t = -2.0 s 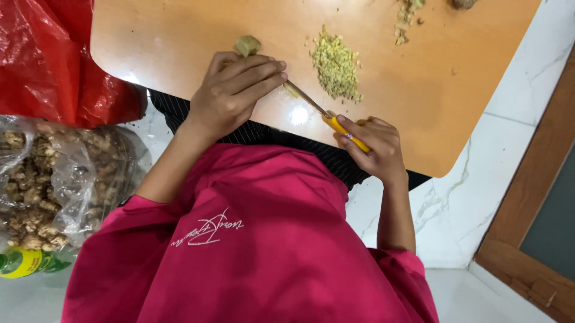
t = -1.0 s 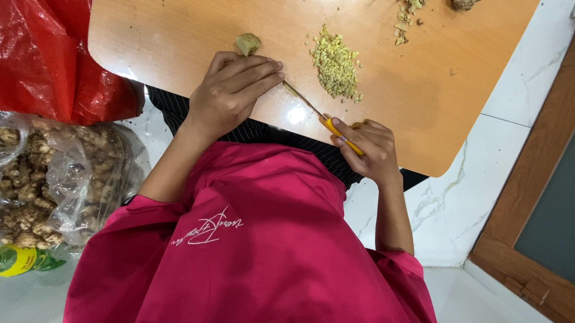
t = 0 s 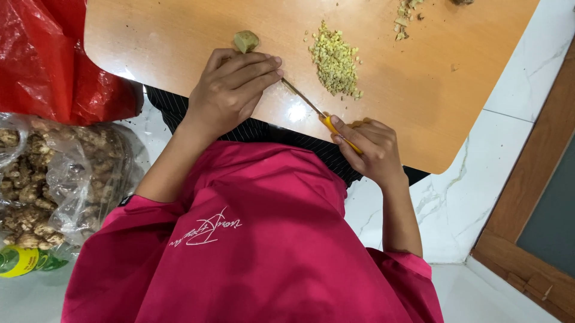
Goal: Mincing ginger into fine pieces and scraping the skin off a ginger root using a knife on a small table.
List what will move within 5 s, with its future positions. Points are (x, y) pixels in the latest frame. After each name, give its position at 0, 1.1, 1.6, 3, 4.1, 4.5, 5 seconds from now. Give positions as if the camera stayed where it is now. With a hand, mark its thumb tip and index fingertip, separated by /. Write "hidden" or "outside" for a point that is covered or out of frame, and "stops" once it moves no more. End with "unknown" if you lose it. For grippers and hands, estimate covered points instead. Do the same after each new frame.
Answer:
yellow-handled knife: (318, 112) (307, 116) (305, 120) (303, 118) (342, 105) (321, 112) (316, 115)
left hand: (269, 80)/(280, 72) (269, 77)/(275, 71) (275, 82)/(274, 76) (277, 87)/(275, 83) (283, 85)/(287, 78) (290, 81)/(285, 82) (283, 85)/(278, 85)
right hand: (337, 134)/(334, 120) (336, 138)/(325, 123) (327, 146)/(322, 130) (325, 151)/(323, 132) (338, 146)/(355, 126) (321, 149)/(336, 130) (319, 150)/(330, 131)

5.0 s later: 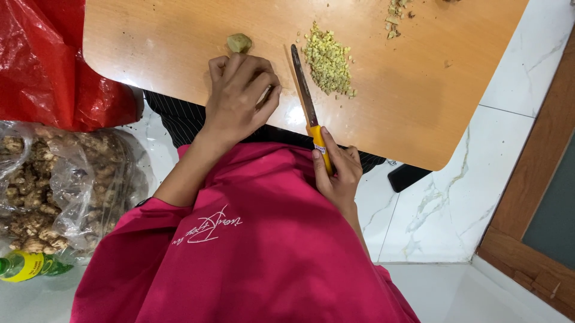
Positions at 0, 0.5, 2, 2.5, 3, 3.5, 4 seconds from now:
yellow-handled knife: (311, 114) (307, 115) (302, 115) (319, 112) (398, 99) (350, 119) (323, 83)
thin ginger slice: (284, 88) (284, 88) hidden (275, 89) (279, 90) (281, 96) (283, 102)
left hand: (277, 86)/(272, 85) (280, 90)/(279, 85) (280, 94)/(284, 89) (276, 87)/(275, 68) (273, 85)/(269, 85) (278, 89)/(272, 95) (281, 89)/(276, 93)
right hand: (315, 148)/(325, 129) (314, 147)/(322, 128) (317, 146)/(317, 128) (324, 150)/(330, 131) (385, 143)/(395, 124) (362, 153)/(372, 137) (342, 109)/(348, 105)

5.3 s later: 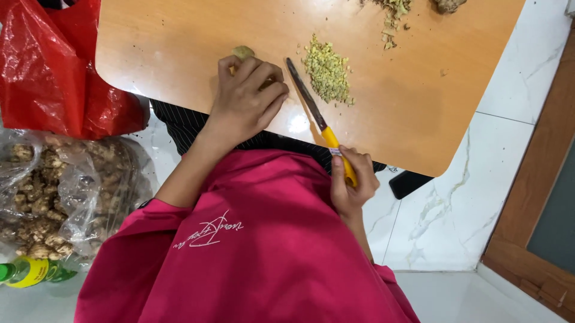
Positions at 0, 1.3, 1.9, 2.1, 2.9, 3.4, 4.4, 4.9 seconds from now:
yellow-handled knife: (322, 122) (303, 117) (304, 117) (303, 115) (302, 116) (309, 115) (301, 117) (303, 117)
left hand: (285, 93)/(283, 91) (283, 96)/(285, 92) (284, 97)/(279, 95) (283, 96)/(278, 96) (283, 88)/(280, 82) (284, 91)/(277, 85) (287, 90)/(280, 46) (290, 91)/(278, 44)
right hand: (336, 156)/(343, 149) (315, 147)/(316, 143) (316, 150)/(319, 143) (316, 150)/(318, 143) (314, 149)/(317, 143) (319, 149)/(323, 143) (314, 148)/(315, 144) (315, 150)/(318, 145)

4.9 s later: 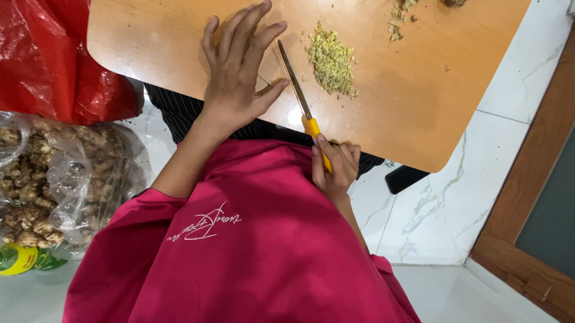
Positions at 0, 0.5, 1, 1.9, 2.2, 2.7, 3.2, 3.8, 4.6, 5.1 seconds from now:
left hand: (293, 78)/(283, 26) (292, 78)/(285, 27) (290, 80)/(284, 28) (293, 83)/(287, 34) (293, 79)/(289, 37) (288, 78)/(289, 37) (285, 81)/(289, 36) (288, 83)/(287, 35) (291, 82)/(286, 33) (291, 82)/(287, 30)

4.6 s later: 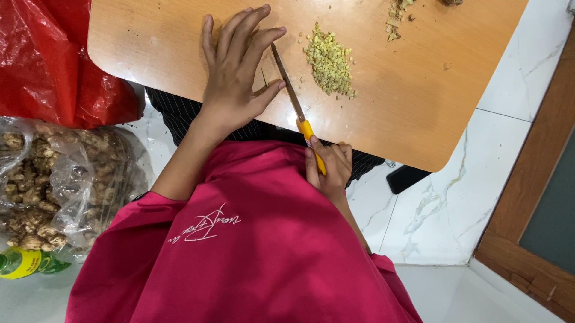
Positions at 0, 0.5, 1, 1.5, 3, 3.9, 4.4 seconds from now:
yellow-handled knife: (298, 109) (298, 106) (303, 106) (314, 82) (338, 116) (337, 94) (344, 84)
left hand: (288, 81)/(282, 33) (289, 82)/(283, 30) (288, 75)/(284, 73) (285, 70)/(287, 51) (274, 65)/(296, 50) (290, 49)/(292, 45) (295, 48)/(292, 46)
right hand: (310, 144)/(312, 141) (309, 138)/(311, 140) (314, 141)/(318, 138) (326, 120)/(331, 108) (344, 146)/(349, 138) (346, 126)/(351, 118) (353, 114)/(355, 108)

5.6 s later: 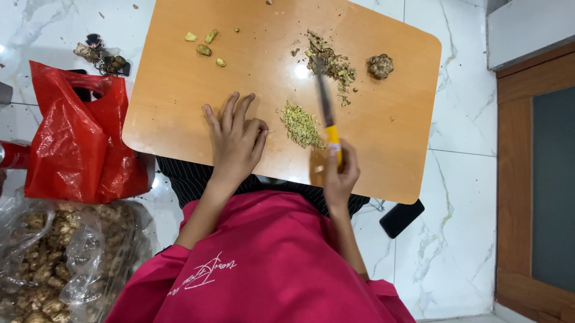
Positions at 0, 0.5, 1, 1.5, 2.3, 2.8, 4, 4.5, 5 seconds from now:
yellow-handled knife: (329, 118) (294, 153) (296, 163) (294, 176) (371, 146) (424, 134) (375, 95) (359, 107) (330, 105)
small wooden table: (286, 92) (286, 92) (286, 92) (286, 92) (286, 92) (274, 106) (282, 104) stops
left hand: (266, 131)/(262, 132) (270, 131)/(265, 133) (267, 146)/(265, 142) (265, 155)/(262, 155) (203, 128)/(193, 124) (166, 123)/(110, 91) (294, 125)/(292, 122) (289, 109)/(297, 107) (294, 121)/(299, 106)
right hand: (334, 148)/(334, 139) (303, 177)/(306, 165) (307, 186)/(307, 175) (307, 199)/(307, 189) (365, 168)/(381, 162) (405, 161)/(414, 149) (435, 88)/(411, 79) (410, 89)/(392, 91) (385, 89)/(363, 88)

